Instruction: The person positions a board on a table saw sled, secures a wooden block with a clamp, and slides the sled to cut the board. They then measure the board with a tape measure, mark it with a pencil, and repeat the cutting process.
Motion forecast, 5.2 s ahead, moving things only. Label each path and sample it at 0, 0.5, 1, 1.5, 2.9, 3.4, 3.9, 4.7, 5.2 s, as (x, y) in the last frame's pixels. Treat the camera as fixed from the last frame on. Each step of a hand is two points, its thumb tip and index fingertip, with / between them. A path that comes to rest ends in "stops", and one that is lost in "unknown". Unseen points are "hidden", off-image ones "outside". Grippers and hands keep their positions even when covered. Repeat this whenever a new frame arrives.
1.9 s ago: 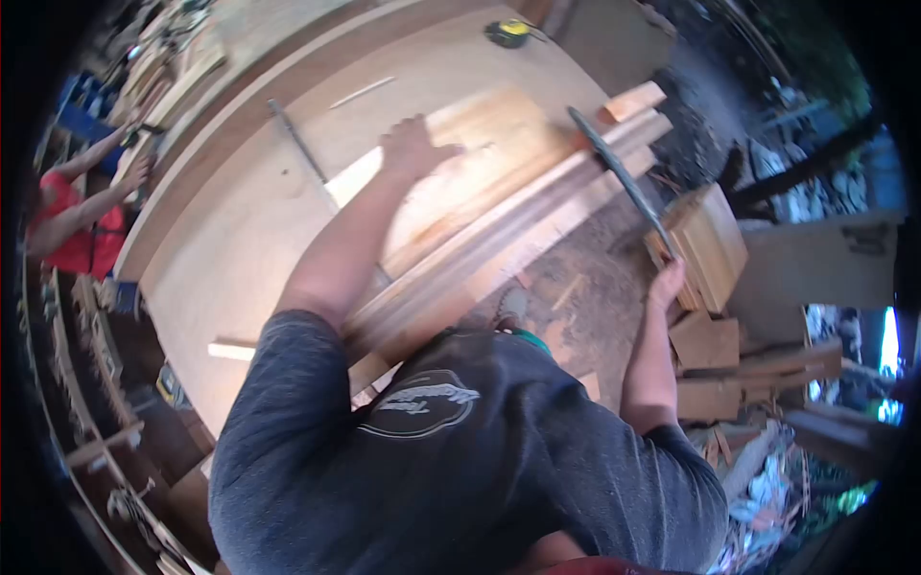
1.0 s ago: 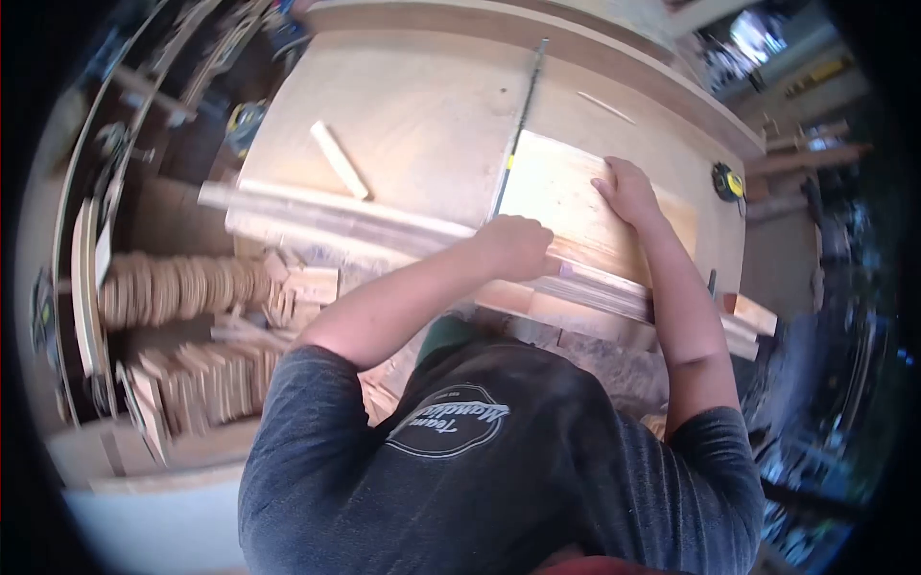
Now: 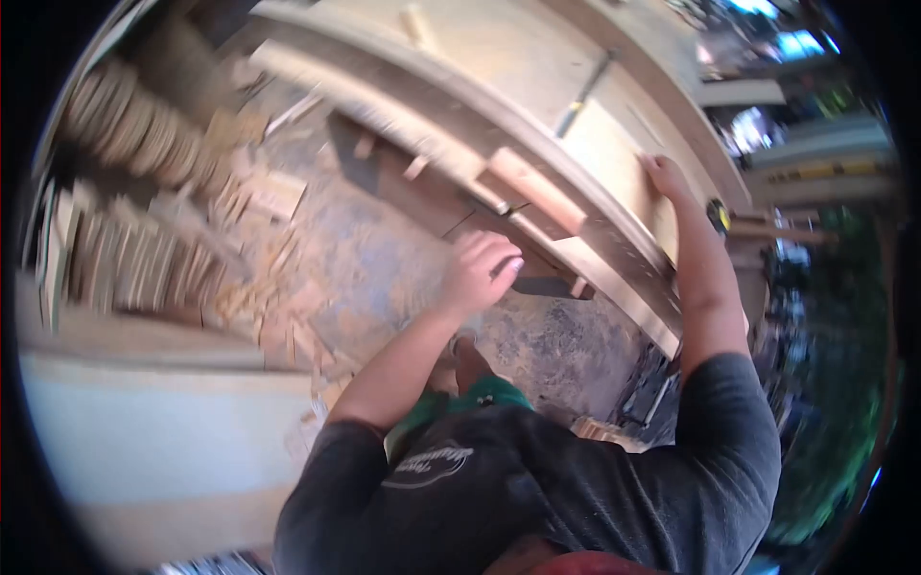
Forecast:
wide light wooden board: (622, 170) (636, 149) (607, 160) (613, 142) (641, 163) (639, 164) (669, 196) (665, 189) (638, 170)
plywood table saw sled: (554, 108) (584, 82) (552, 112) (565, 102) (572, 88) (574, 89) (571, 92) (577, 73) (562, 90)
left hand: (517, 255)/(514, 250) (540, 115)/(539, 107) (520, 162)/(516, 156) (464, 131)/(467, 128) (663, 196)/(647, 196) (662, 194)/(646, 194) (662, 188)/(649, 183) (663, 180)/(649, 170) (655, 218)/(642, 203)
right hand: (641, 151)/(649, 163) (659, 131)/(660, 130) (628, 147)/(639, 147) (630, 151)/(650, 144) (627, 153)/(652, 150) (628, 152)/(652, 153) (650, 230)/(645, 227) (636, 233)/(655, 209) (632, 252)/(648, 225)

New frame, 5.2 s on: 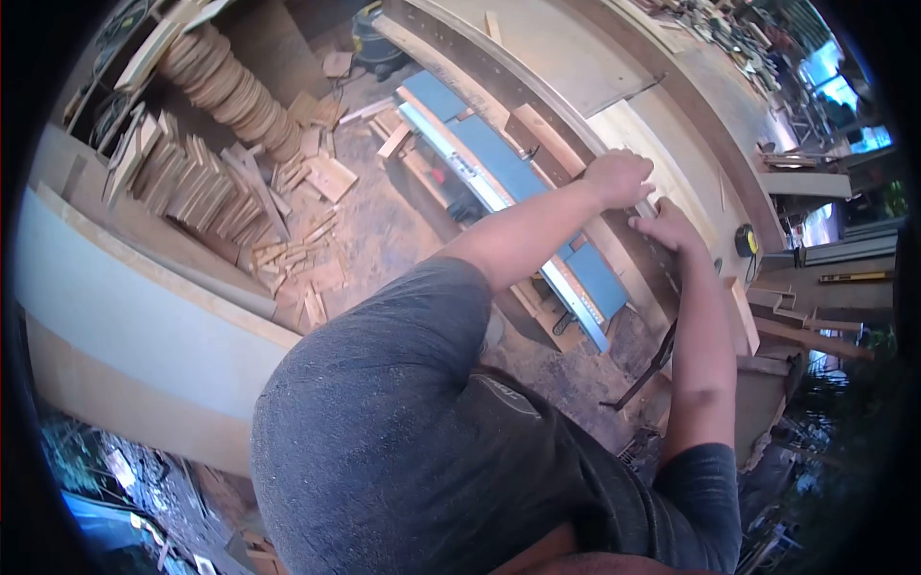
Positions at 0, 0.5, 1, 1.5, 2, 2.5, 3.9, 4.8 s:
wide light wooden board: (645, 155) (618, 217) stops
plywood table saw sled: (597, 108) (566, 138) (556, 142) (543, 156) stops
black and yellow tape measure: (747, 241) (747, 241) (747, 241) (731, 252) (680, 186) (735, 277) (720, 300) (734, 280)
left hand: (651, 183)/(640, 170) (445, 171)/(456, 174) (461, 247)/(464, 250) (559, 205)/(566, 208) (650, 161)/(655, 153) (586, 109)/(578, 106) (583, 126)/(578, 125) (586, 125)/(581, 123)
right hand: (633, 221)/(655, 208) (599, 267)/(625, 249) (608, 268)/(631, 250) (722, 258)/(741, 244) (662, 207)/(673, 183) (722, 298)/(718, 276) (712, 308)/(717, 285) (715, 299)/(720, 277)

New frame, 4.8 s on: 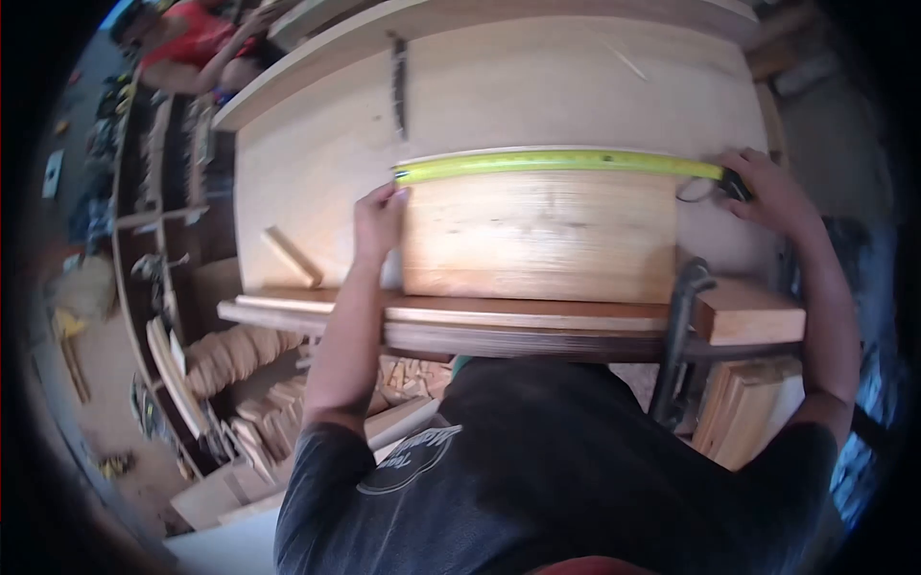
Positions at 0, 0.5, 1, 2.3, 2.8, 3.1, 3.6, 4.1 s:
black and yellow tape measure: (734, 184) (746, 186) (745, 187) (711, 176) (739, 172) (742, 179) (742, 180) (727, 109)
left hand: (403, 189)/(402, 182) (405, 187)/(402, 181) (403, 187)/(404, 182) (411, 184)/(394, 158) (413, 187)/(402, 169) (414, 187)/(401, 171) (417, 187)/(405, 169) (405, 198)/(394, 194)
right hand: (732, 201)/(718, 157) (735, 201)/(722, 161) (734, 203)/(722, 161) (738, 193)/(723, 152) (734, 193)/(719, 151) (731, 195)/(719, 154) (734, 197)/(722, 157) (711, 84)/(713, 48)

